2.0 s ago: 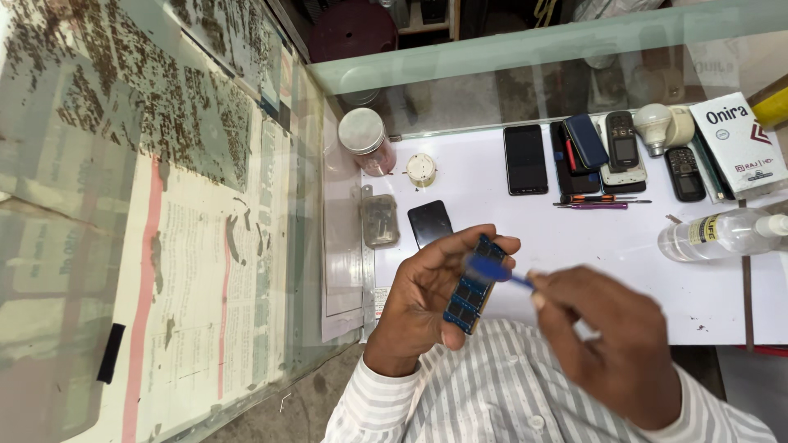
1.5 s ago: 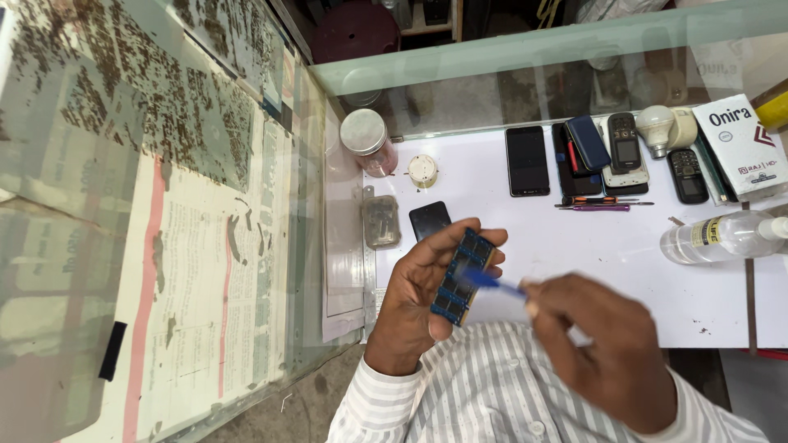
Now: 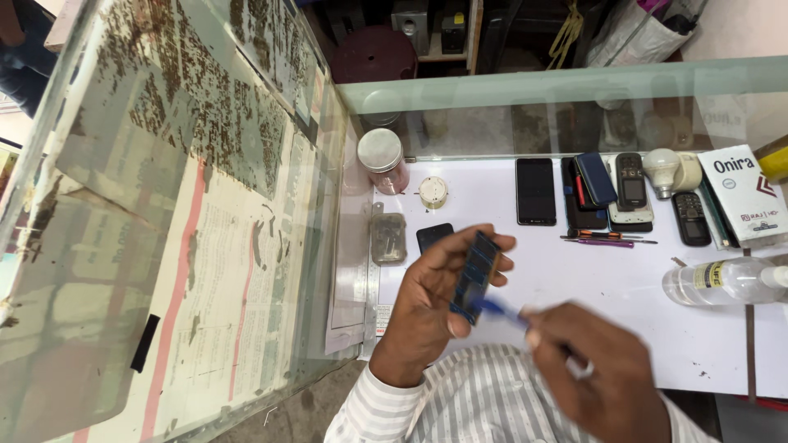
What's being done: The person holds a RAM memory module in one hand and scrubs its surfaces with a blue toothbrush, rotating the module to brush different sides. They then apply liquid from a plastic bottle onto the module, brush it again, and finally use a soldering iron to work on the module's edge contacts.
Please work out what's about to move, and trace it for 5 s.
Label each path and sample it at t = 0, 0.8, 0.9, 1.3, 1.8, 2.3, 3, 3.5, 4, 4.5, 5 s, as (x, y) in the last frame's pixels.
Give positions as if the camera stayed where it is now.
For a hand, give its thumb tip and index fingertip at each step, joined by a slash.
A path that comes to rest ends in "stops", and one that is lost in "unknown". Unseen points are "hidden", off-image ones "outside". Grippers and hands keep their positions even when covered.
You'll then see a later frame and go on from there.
blue RAM memory module: (474, 277) (483, 282) (483, 279) (476, 273) (460, 269) (481, 289) (490, 289) (517, 269) (516, 313) (488, 282) (485, 271)
blue toothbrush: (526, 324) (525, 331) (525, 336) (525, 333) (574, 306) (524, 334) (604, 278) (574, 304) (571, 287) (583, 272) (536, 310)
left hand: (456, 330)/(487, 228) (461, 343)/(492, 224) (460, 343)/(490, 225) (454, 330)/(482, 221) (436, 312)/(471, 214) (458, 346)/(493, 233) (477, 340)/(500, 233) (540, 309)/(505, 231) (478, 338)/(536, 258) (469, 318)/(504, 228) (466, 316)/(487, 214)
right hand: (535, 340)/(533, 331) (530, 345)/(532, 335) (532, 346)/(531, 336) (530, 342)/(527, 332) (576, 320)/(571, 299) (532, 349)/(532, 334) (603, 287)/(609, 273) (531, 316)/(543, 288) (551, 303)/(543, 313) (584, 288)/(555, 281) (534, 322)/(528, 297)

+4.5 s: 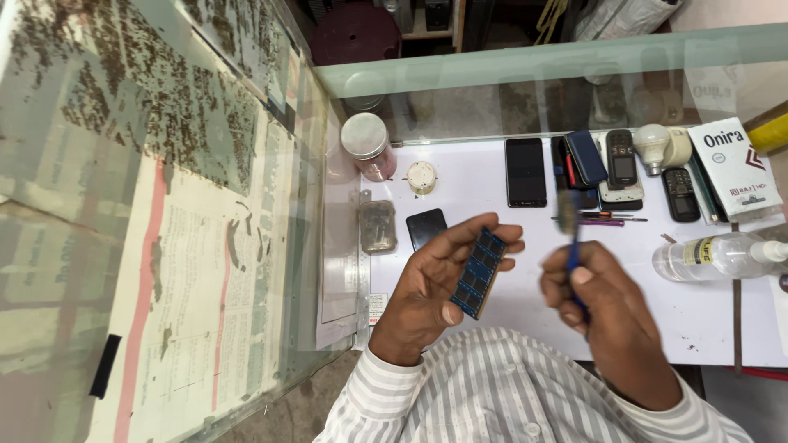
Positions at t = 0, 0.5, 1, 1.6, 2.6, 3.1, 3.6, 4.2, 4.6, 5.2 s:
blue RAM memory module: (478, 273) (474, 263) (464, 252) (454, 264) (476, 270) (483, 275) (472, 266) (467, 263) (466, 261) (481, 265)
blue toothbrush: (574, 256) (527, 298) (508, 308) (523, 312) (506, 332) (542, 276) (545, 273) (544, 274) (526, 317) (609, 260)
left hand: (458, 313)/(492, 216) (455, 311)/(475, 202) (445, 295)/(465, 196) (422, 304)/(462, 204) (449, 317)/(484, 219) (458, 305)/(493, 218) (447, 294)/(483, 214) (439, 294)/(473, 209) (439, 294)/(470, 206) (488, 320)/(471, 210)
right hand: (575, 273)/(546, 266) (526, 310)/(519, 285) (510, 317)/(501, 291) (523, 319)/(516, 298) (507, 338)/(499, 321) (542, 282)/(545, 266) (544, 278)/(546, 260) (543, 282)/(544, 268) (521, 325)/(514, 307) (599, 271)/(598, 252)

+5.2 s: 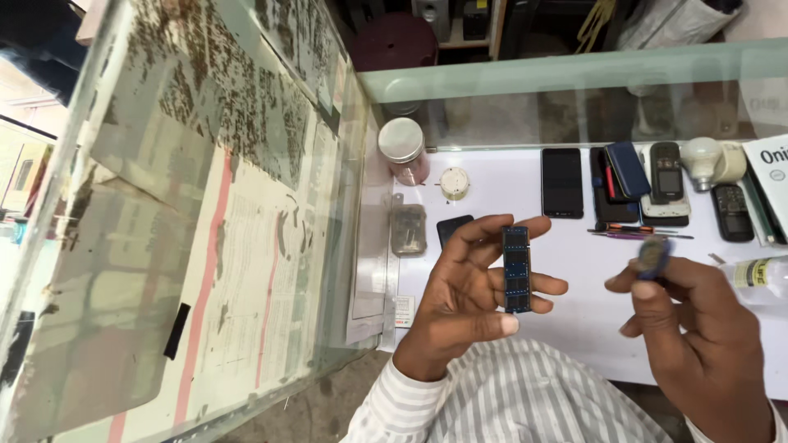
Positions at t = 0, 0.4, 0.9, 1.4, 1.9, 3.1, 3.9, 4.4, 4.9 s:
blue RAM memory module: (516, 269) (539, 274) (543, 296) (541, 303) (513, 279) (508, 290) (508, 271) (509, 277) (494, 269)
blue toothbrush: (650, 273) (597, 253) (618, 267) (616, 276) (645, 273) (605, 271) (583, 270) (583, 256) (545, 342)
left hand: (521, 324)/(508, 215) (542, 319)/(532, 223) (533, 284)/(559, 242) (528, 288)/(557, 252) (492, 263)/(522, 223) (510, 342)/(529, 231) (500, 330)/(513, 215) (495, 344)/(517, 220) (480, 333)/(503, 213)
right hand: (639, 284)/(638, 265) (596, 260)/(594, 239) (602, 273)/(606, 251) (604, 284)/(606, 261) (639, 277)/(639, 254) (601, 277)/(600, 259) (577, 276)/(580, 273) (583, 264)/(591, 257) (546, 360)/(547, 348)

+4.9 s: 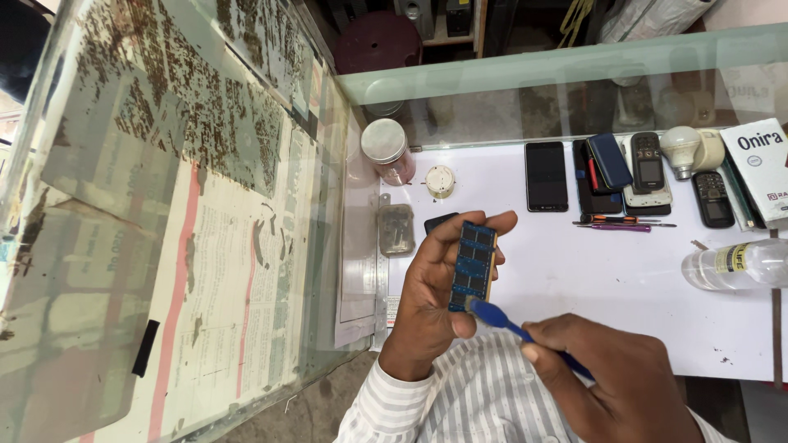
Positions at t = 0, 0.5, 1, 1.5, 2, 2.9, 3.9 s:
blue RAM memory module: (473, 268) (484, 287) (482, 292) (479, 293) (487, 287) (472, 279) (477, 270)
blue toothbrush: (529, 337) (540, 287) (546, 278) (558, 284) (528, 300) (537, 323) (532, 338)
left hand: (458, 333)/(482, 212) (460, 350)/(499, 231) (454, 349)/(500, 234) (457, 346)/(499, 235) (469, 348)/(502, 232) (449, 335)/(489, 228) (454, 324)/(494, 224)
right hand: (530, 355)/(532, 343) (548, 304)/(553, 299) (557, 293)/(561, 281) (561, 298)/(563, 284) (534, 315)/(538, 303) (541, 337)/(547, 330) (528, 350)/(534, 345)

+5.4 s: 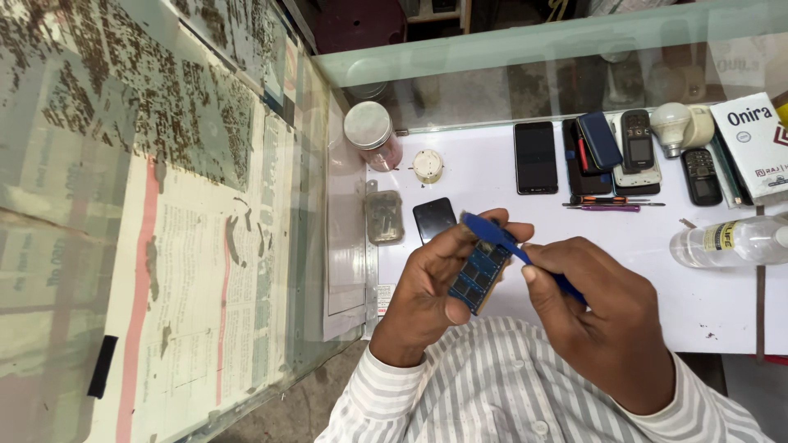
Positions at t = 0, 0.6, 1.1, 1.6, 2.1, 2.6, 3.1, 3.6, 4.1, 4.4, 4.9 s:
blue RAM memory module: (481, 269) (471, 274) (454, 267) (453, 258) (487, 258) (486, 264) (479, 271) (472, 257) (465, 262) (467, 260) (479, 258)
blue toothbrush: (526, 258) (577, 274) (545, 280) (554, 281) (556, 276) (541, 280) (547, 263) (527, 291) (537, 260) (536, 268) (541, 260)
left hand: (452, 314)/(498, 216) (442, 326)/(486, 221) (427, 316)/(469, 211) (438, 302)/(459, 201) (495, 313)/(485, 204) (474, 304)/(493, 212) (459, 305)/(491, 214) (452, 295)/(489, 209) (431, 293)/(490, 210) (425, 284)/(492, 215) (461, 294)/(484, 224)
right hand: (532, 272)/(534, 253) (578, 284)/(581, 266) (551, 294)/(554, 280) (560, 293)/(560, 275) (553, 289)/(554, 273) (542, 295)/(541, 282) (542, 271)/(548, 255) (529, 301)/(528, 288) (537, 270)/(540, 254) (544, 280)/(544, 263) (547, 271)/(546, 255)

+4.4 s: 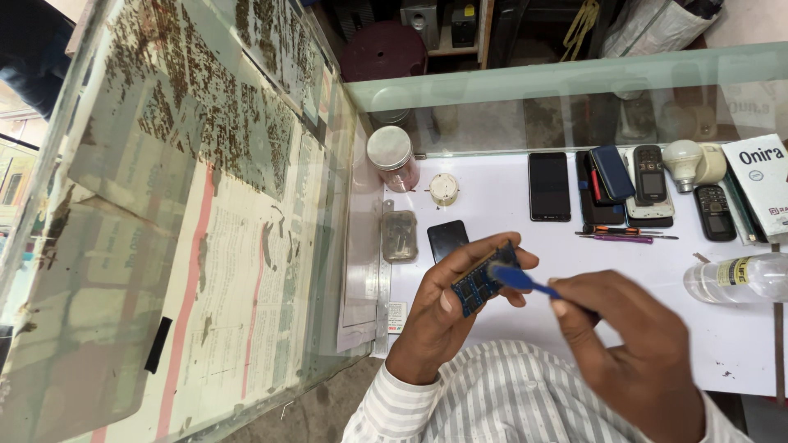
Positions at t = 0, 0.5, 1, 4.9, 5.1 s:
blue RAM memory module: (485, 279) (497, 277) (492, 272) (554, 255) (558, 263)
left hand: (446, 298)/(510, 238) (480, 311)/(502, 246) (473, 309)/(493, 248) (529, 240)/(546, 253) (525, 257)/(540, 243)
right hand: (560, 303)/(559, 287) (562, 295)/(561, 280) (548, 310)/(547, 297) unknown

